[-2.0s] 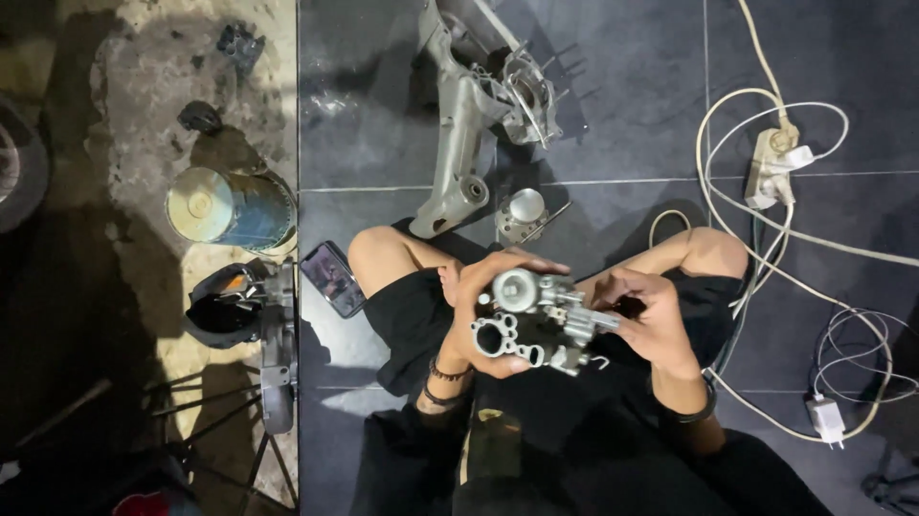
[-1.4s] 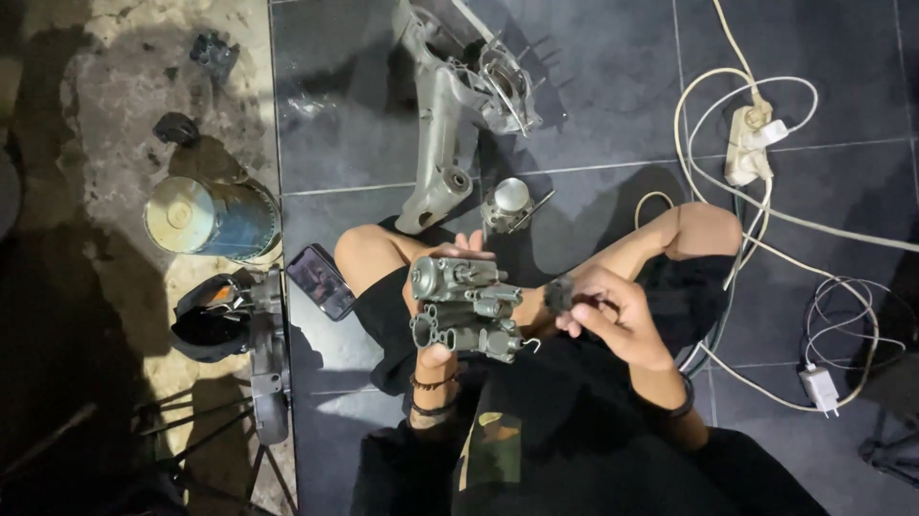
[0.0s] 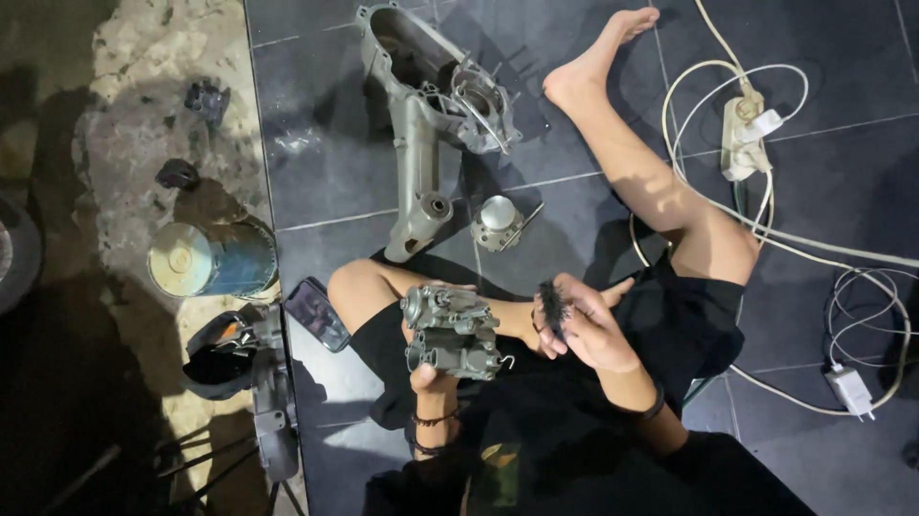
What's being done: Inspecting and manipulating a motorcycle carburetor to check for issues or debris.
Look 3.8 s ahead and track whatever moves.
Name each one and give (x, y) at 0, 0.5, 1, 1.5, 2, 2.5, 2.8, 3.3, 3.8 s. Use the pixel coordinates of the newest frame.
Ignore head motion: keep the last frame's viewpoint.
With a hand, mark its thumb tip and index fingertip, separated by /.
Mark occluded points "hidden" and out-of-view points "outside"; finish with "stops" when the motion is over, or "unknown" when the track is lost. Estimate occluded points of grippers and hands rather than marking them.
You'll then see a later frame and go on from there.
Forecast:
gray metal carburetor: (451, 333) (444, 333) (439, 340) (445, 335) (449, 326) (471, 321) (476, 309) (484, 307) (481, 315)
black cleaning brush: (553, 310) (561, 284) (530, 297) (522, 305) (547, 289) (528, 301) (531, 284) stops
left hand: (443, 358)/(431, 281) (433, 367)/(413, 289) (418, 380)/(403, 326) (424, 373)/(412, 319) (423, 371)/(415, 315) (439, 379)/(436, 310) (461, 368)/(456, 283) (464, 331)/(432, 255) (463, 349)/(433, 279)
right hand: (569, 310)/(551, 299) (571, 296)/(545, 290) (545, 299)/(532, 300) (535, 304)/(528, 292) (560, 287)/(541, 291) (533, 306)/(537, 306) (533, 288)/(545, 295) (540, 292)/(535, 285) (539, 296)/(528, 295)

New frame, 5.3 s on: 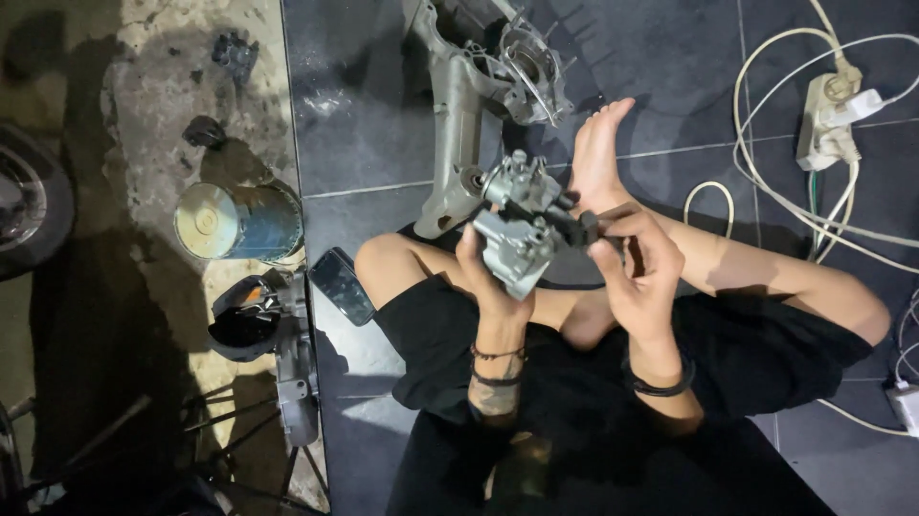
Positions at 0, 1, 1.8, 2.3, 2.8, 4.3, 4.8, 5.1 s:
gray metal carburetor: (520, 225) (538, 224) (544, 220) (573, 246) (564, 240) (568, 235) stops
black cleaning brush: (579, 229) (597, 223) (653, 223) (601, 251) (591, 234) stops
left hand: (455, 226)/(493, 200) (490, 194)/(538, 201) (513, 212)/(568, 214) (548, 248)/(570, 261) (540, 251)/(550, 261) (578, 261)/(547, 217) stops
right hand: (593, 234)/(597, 240) (594, 244)/(607, 242) (655, 219)/(659, 222) (575, 252)/(598, 242) (568, 250)/(596, 222) (584, 267)/(584, 238) (586, 259)/(587, 231) (583, 268)/(584, 240)

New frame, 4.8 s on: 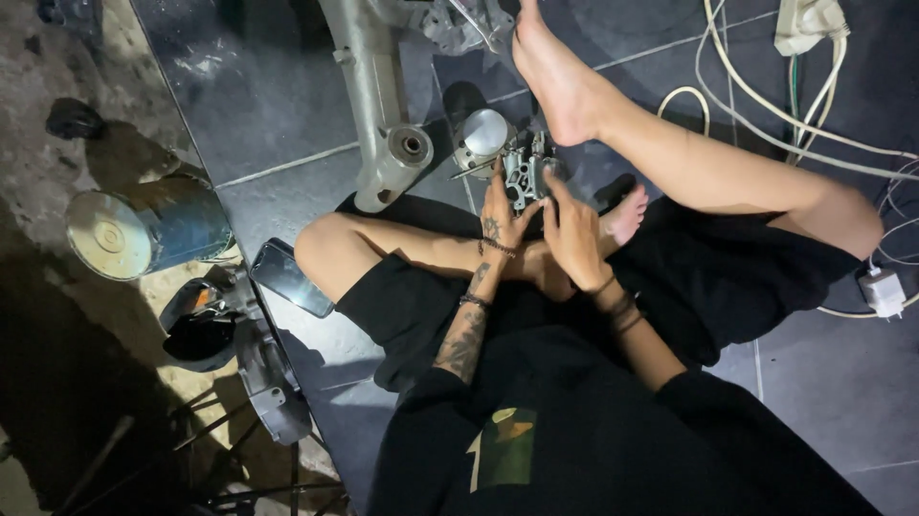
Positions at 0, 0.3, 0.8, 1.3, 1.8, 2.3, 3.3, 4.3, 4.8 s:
black cleaning brush: (554, 175) (554, 178) (550, 185) (549, 181) (548, 175) (545, 172) (509, 209) (507, 167) (494, 168)
left hand: (547, 201)/(499, 158) (543, 201)/(499, 156) (542, 200)/(497, 156) (545, 204)/(497, 159) (544, 202)/(496, 158) (545, 202)/(495, 160) (523, 220)/(484, 176) (496, 201)/(507, 169) (486, 192)/(493, 167)
right hand: (550, 204)/(545, 171) (548, 215)/(544, 182) (546, 213)/(538, 179) (545, 212)/(537, 183) (541, 206)/(536, 173) (544, 201)/(536, 168) (566, 208)/(557, 187) (536, 205)/(535, 144) (540, 196)/(533, 141)

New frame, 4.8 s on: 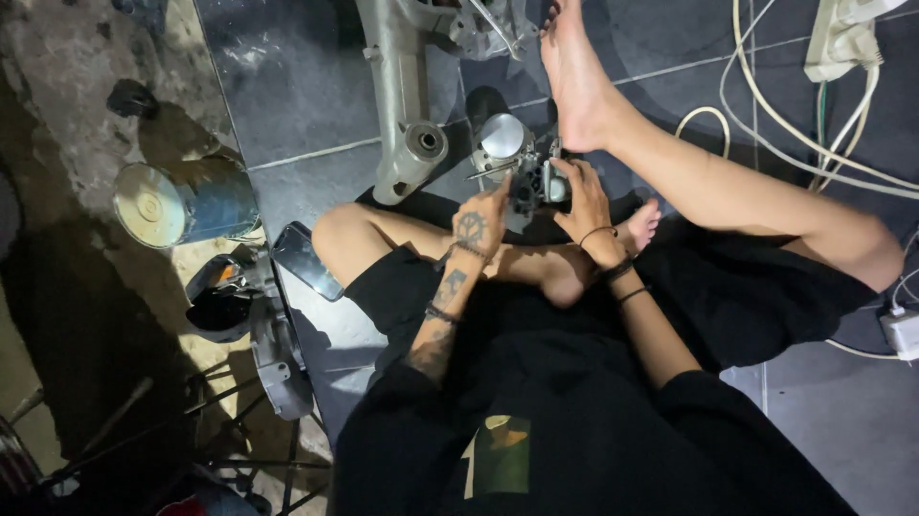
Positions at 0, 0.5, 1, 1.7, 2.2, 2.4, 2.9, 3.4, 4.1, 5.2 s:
black cleaning brush: (513, 179) (513, 200) (523, 207) (521, 175) (531, 173) (531, 164) (524, 173) (519, 179) (540, 167) (512, 188)
left hand: (502, 202)/(511, 178) (498, 225)/(511, 191) (509, 223)/(524, 200) (509, 199)/(515, 173) (512, 206)/(529, 174) (522, 184)/(528, 158) (516, 198)/(523, 166) (509, 207)/(517, 177) (529, 194)/(541, 160) (505, 213)/(509, 189)

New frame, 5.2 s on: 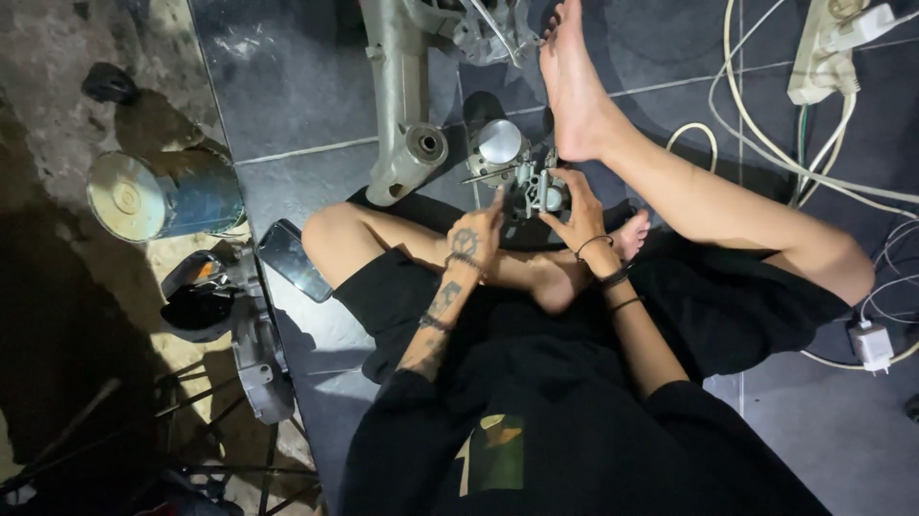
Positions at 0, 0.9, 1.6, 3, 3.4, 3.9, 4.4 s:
black cleaning brush: (505, 193) (518, 177) (527, 175) (528, 179) (514, 213) stops
left hand: (498, 218)/(502, 194) (504, 200)/(516, 169) (510, 211)/(525, 174) (516, 210)/(530, 172) (509, 253)/(518, 218) (503, 254)/(508, 214) (506, 234)/(515, 206)

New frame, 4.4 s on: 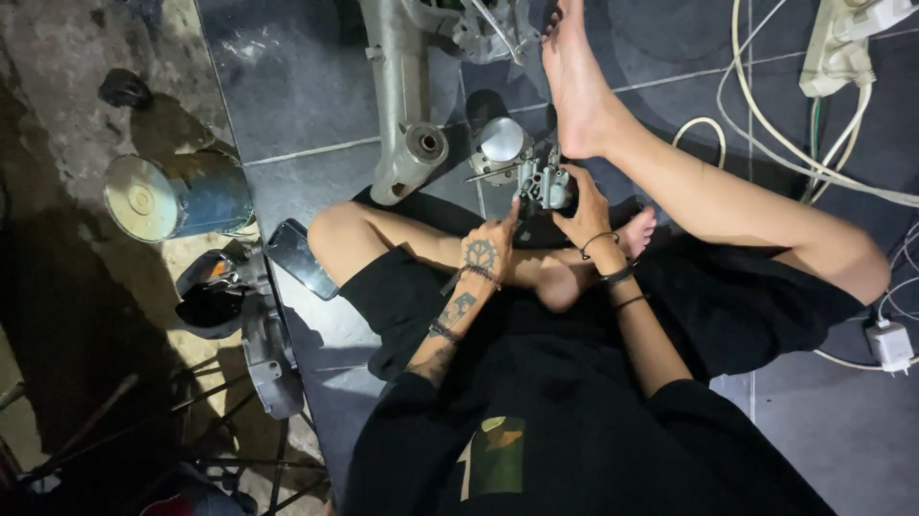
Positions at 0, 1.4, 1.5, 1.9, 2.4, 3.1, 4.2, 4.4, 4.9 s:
gray metal carburetor: (544, 185) (546, 187) (546, 187) (546, 187) (554, 190) (553, 204) stops
black cleaning brush: (518, 205) (548, 229) (558, 227) (598, 212) (590, 237) (589, 223) (575, 192) (601, 197) (601, 194)
left hand: (510, 229)/(520, 201) (537, 230)/(523, 199) (539, 222)/(518, 191) (570, 221)/(549, 168) (554, 211)/(554, 175) (565, 228)/(549, 191) stops
right hand: (553, 214)/(563, 164) (570, 225)/(582, 206) (555, 249)/(568, 222) (601, 231)/(587, 225) (599, 230)/(592, 237) (585, 234)/(584, 231) (557, 204)/(582, 198) (579, 196)/(606, 192) (574, 192)/(605, 190)

